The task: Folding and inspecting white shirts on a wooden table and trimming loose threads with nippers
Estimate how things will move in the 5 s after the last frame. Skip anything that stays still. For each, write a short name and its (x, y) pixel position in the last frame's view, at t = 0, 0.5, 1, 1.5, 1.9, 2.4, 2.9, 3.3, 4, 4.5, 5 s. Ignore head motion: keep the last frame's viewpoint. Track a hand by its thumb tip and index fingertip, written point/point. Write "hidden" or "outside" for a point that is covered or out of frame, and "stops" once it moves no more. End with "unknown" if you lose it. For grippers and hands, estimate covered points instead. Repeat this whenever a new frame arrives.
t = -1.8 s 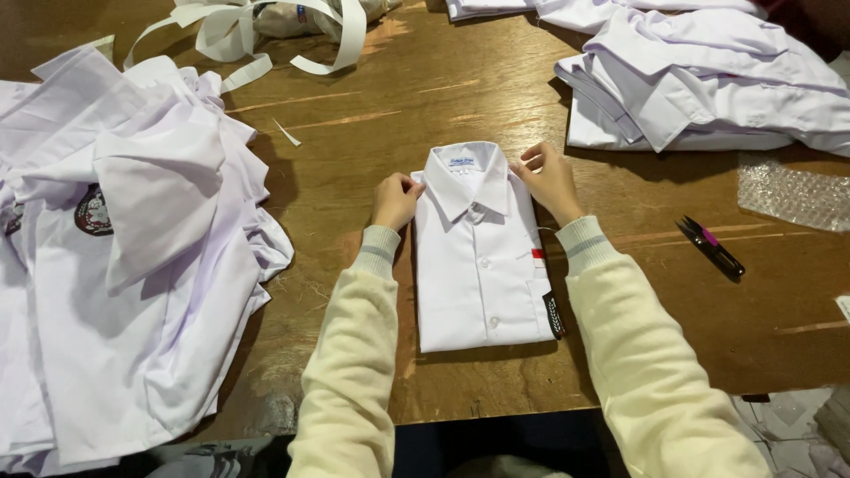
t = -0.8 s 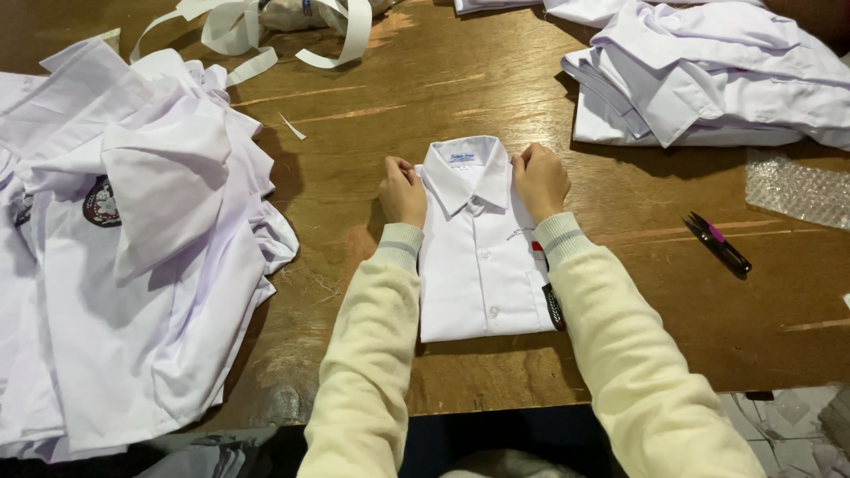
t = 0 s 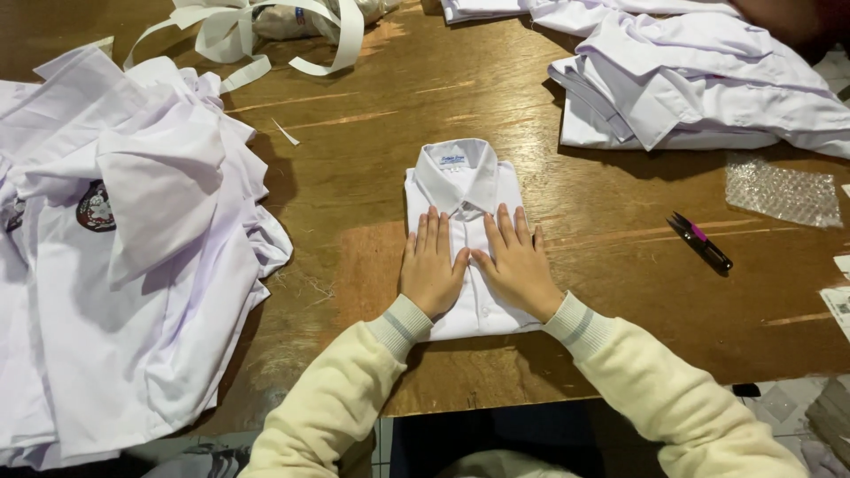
folded white collared shirt: (471, 244) (471, 244) (470, 246) (469, 258) (481, 257) (498, 201) (507, 124) (507, 119) (507, 108) stops
left hand: (468, 251)/(445, 215) (425, 248)/(400, 216) (426, 264)/(396, 235) (438, 255)/(427, 249) (444, 253)/(425, 226) (462, 199)/(464, 187) (480, 124)/(446, 113) (453, 142)/(446, 117) (457, 143)/(455, 118) (460, 144)/(459, 119) (479, 179)/(481, 156)
right hand: (472, 251)/(486, 217) (496, 243)/(524, 199) (517, 253)/(527, 239) (513, 256)/(528, 227) (526, 241)/(521, 224) (544, 205)/(537, 187) (545, 124)/(566, 82) (506, 135)/(525, 106) (476, 147)/(490, 120) (475, 141)/(488, 113) (513, 149)/(535, 131)

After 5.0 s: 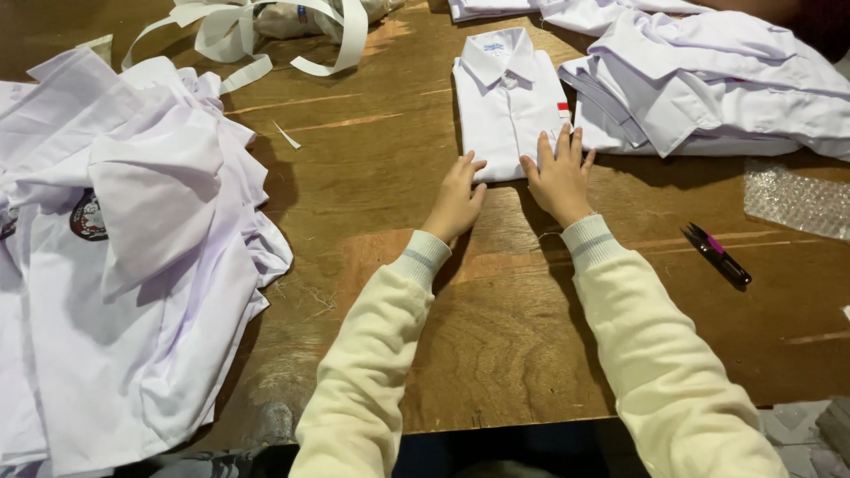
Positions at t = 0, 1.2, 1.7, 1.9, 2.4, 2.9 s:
folded white collared shirt: (511, 109) (499, 81) stops
left hand: (484, 186)/(486, 162) (490, 161)/(473, 133) (486, 164)/(470, 138) (487, 159)/(470, 137) (360, 175)/(359, 147) (173, 216)/(88, 188)
right hand: (520, 155)/(542, 135) (505, 127)/(526, 105) (510, 132)/(526, 114) (507, 138)/(520, 116) (540, 149)/(541, 124) (442, 252)/(435, 214)

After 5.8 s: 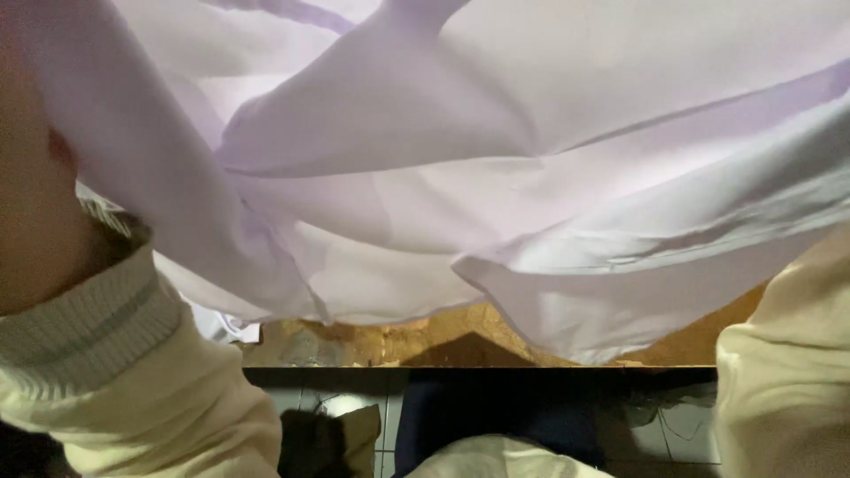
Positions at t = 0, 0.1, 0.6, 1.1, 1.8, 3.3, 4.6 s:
unbuttoned white shirt with crest: (425, 166) (443, 197) (500, 275) (494, 275) (488, 272) (491, 270) (501, 257)
left hand: (232, 24)/outside (275, 35)/(254, 8) (421, 168)/(403, 181) (423, 172)/(398, 158) (401, 167)/(403, 124) (410, 150)/(391, 133) (449, 166)/(453, 138)
right hand: (618, 2)/outside (618, 30)/(622, 13) (590, 118)/(594, 112) (564, 133)/(587, 109) (579, 142)/(608, 105) (570, 147)/(612, 117) (516, 185)/(522, 138)

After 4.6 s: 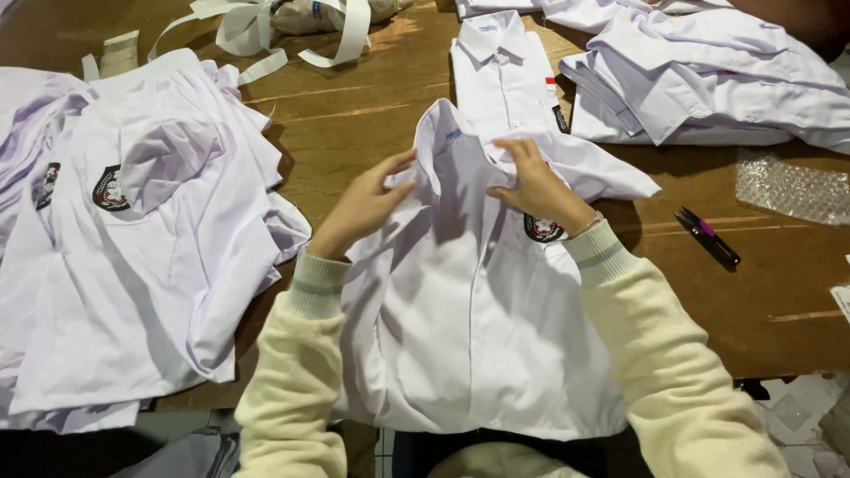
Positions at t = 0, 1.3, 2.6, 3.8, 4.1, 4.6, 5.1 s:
left hand: (414, 183)/(418, 150) (405, 390)/(427, 370) (339, 283)/(331, 259) (426, 121)/(429, 125) (438, 161)/(440, 145) (450, 167)/(450, 158) (490, 162)/(475, 167)
right hand: (490, 194)/(494, 144) (438, 357)/(433, 328) (540, 365)/(520, 328) (429, 207)/(446, 199) (434, 205)/(444, 199) (475, 194)/(484, 192) (484, 232)/(491, 227)

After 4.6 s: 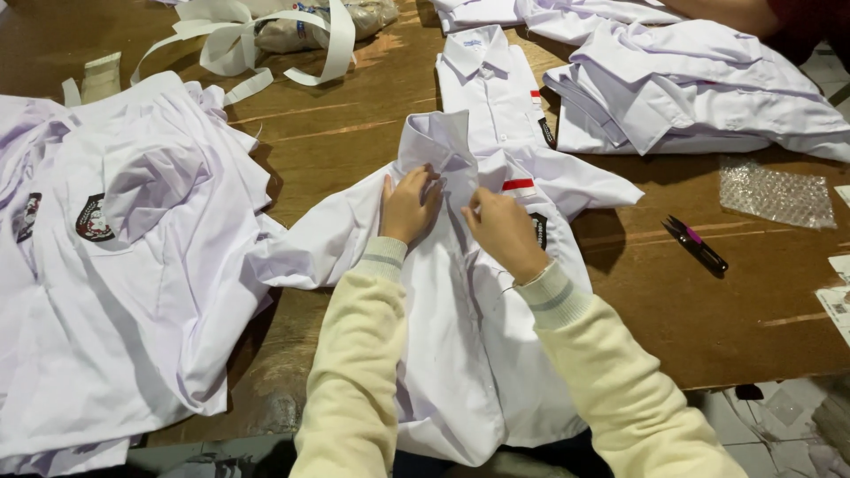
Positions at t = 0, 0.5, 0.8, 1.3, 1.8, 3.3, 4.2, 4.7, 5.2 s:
left hand: (440, 185)/(439, 176) (480, 179)/(465, 184) (460, 177)/(461, 167) (447, 188)/(456, 167) (450, 183)/(458, 170) stops
right hand: (466, 213)/(474, 211) (476, 250)/(483, 244) (489, 224)/(489, 212) (456, 280)/(450, 266) stops

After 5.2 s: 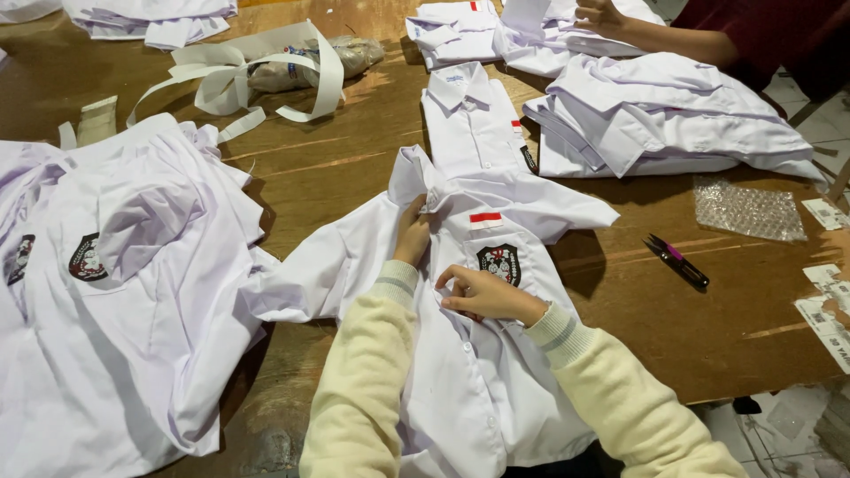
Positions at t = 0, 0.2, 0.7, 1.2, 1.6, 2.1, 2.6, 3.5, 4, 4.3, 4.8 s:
right hand: (444, 303)/(439, 289) (444, 304)/(440, 289) (444, 303)/(440, 289) (445, 303)/(440, 289) (444, 304)/(439, 289) (445, 303)/(440, 288) (445, 304)/(440, 289) (444, 302)/(439, 288) (458, 263)/(454, 247) (465, 243)/(463, 228) (465, 237)/(462, 223)

